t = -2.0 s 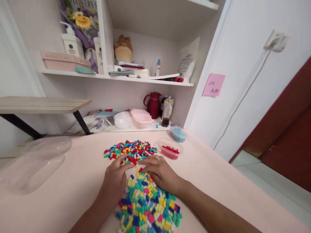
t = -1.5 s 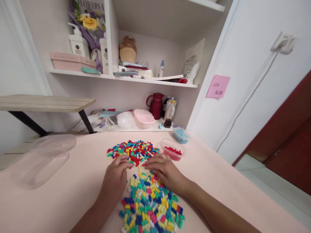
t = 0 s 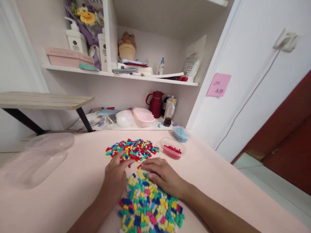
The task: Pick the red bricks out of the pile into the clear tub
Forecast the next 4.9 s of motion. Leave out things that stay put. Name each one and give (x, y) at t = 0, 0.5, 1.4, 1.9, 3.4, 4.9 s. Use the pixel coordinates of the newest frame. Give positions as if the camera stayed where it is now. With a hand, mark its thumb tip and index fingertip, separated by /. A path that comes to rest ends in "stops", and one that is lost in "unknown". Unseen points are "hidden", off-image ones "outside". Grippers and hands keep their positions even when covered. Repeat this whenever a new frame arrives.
small red brick: (139, 167) (139, 167) (158, 144) (170, 146) hidden hidden
left hand: (121, 171)/(135, 160) (123, 171)/(136, 168) (112, 162)/(121, 161) (112, 162)/(120, 161) (116, 164)/(123, 162) (113, 165)/(121, 162)
right hand: (149, 175)/(142, 169) (149, 174)/(144, 174) (164, 157)/(157, 146) (176, 150)/(170, 147) (156, 167)/(149, 166) (147, 161)/(144, 162)

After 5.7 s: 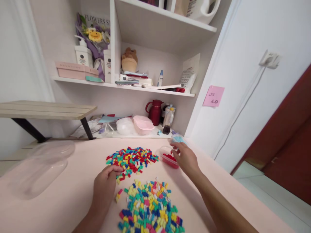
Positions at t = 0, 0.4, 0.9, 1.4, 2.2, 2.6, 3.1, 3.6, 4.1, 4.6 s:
small red brick: hidden hidden (143, 175) (148, 166) hidden hidden hidden hidden hidden hidden
left hand: (115, 172)/(122, 170) (115, 173)/(121, 171) (116, 173)/(122, 172) (110, 173)/(116, 170) (108, 173)/(114, 171) (120, 171)/(126, 169) (118, 171)/(125, 169) stops
right hand: (174, 150)/(171, 147) (147, 172)/(141, 170) (144, 178)/(142, 174) (150, 166)/(148, 168) (155, 165)/(145, 159) (141, 179)/(131, 174) (141, 182)/(133, 179) (151, 167)/(145, 165) (152, 171)/(147, 173) (151, 181)/(145, 177)

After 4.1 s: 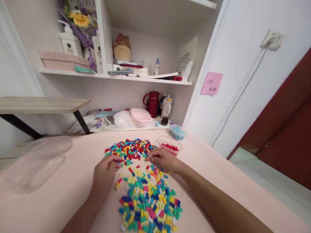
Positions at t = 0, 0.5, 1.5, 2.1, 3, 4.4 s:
right hand: (150, 160)/(146, 162) (149, 170)/(144, 167) (174, 140)/(167, 135) (142, 167)/(137, 168) (143, 167)/(140, 166) (148, 161)/(141, 159)

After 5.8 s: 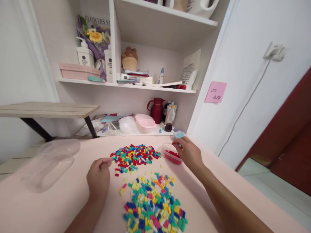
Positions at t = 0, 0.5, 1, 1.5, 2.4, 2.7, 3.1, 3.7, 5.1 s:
small red brick: hidden hidden (138, 170) (141, 173) (144, 173) (145, 172) (164, 145) hidden hidden
left hand: (105, 166)/(110, 161) (116, 168)/(125, 167) (121, 172)/(133, 167) (123, 174)/(137, 170) (106, 166)/(113, 163) (107, 167)/(113, 163) (108, 166)/(115, 167) (115, 172)/(125, 168) (117, 168)/(126, 167)
right hand: (177, 145)/(173, 145) (155, 162)/(148, 162) (148, 173)/(138, 168) (145, 172)/(140, 170) (145, 173)/(145, 173) (145, 172)/(146, 172) (166, 146)/(165, 147) (177, 147)/(168, 145) (156, 166)/(147, 165)

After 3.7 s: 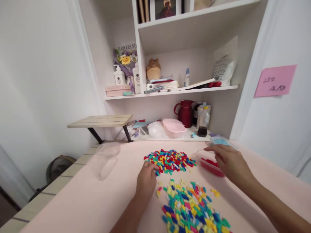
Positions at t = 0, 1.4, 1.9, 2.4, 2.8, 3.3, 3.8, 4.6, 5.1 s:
right hand: (216, 154)/(204, 152) (191, 173)/(181, 170) (191, 173)/(180, 170) stops

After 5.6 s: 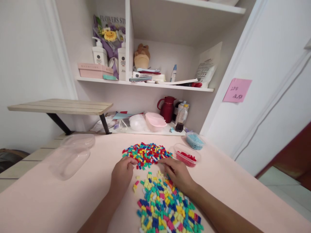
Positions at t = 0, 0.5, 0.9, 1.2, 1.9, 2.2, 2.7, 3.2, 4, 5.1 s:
small red brick: hidden hidden hidden hidden (160, 165) (162, 168) (163, 162) (189, 152) hidden hidden
small red brick: hidden hidden hidden hidden hidden hidden hidden hidden (151, 169) (159, 169)
left hand: (128, 165)/(137, 164) (129, 165)/(137, 165) (127, 163)/(134, 162) (122, 161)/(129, 156) (131, 164)/(139, 160) (132, 163)/(138, 161) (128, 164)/(136, 163) (132, 166)/(142, 164) (135, 165)/(145, 165) (132, 163)/(140, 165)
right hand: (166, 166)/(158, 163) (165, 167)/(157, 163) (167, 165)/(158, 161) (168, 163)/(158, 159) (165, 165)/(159, 164) (164, 166)/(158, 164) (167, 163)/(162, 164) (194, 151)/(188, 152) (162, 171)/(157, 171) (164, 168)/(159, 169)

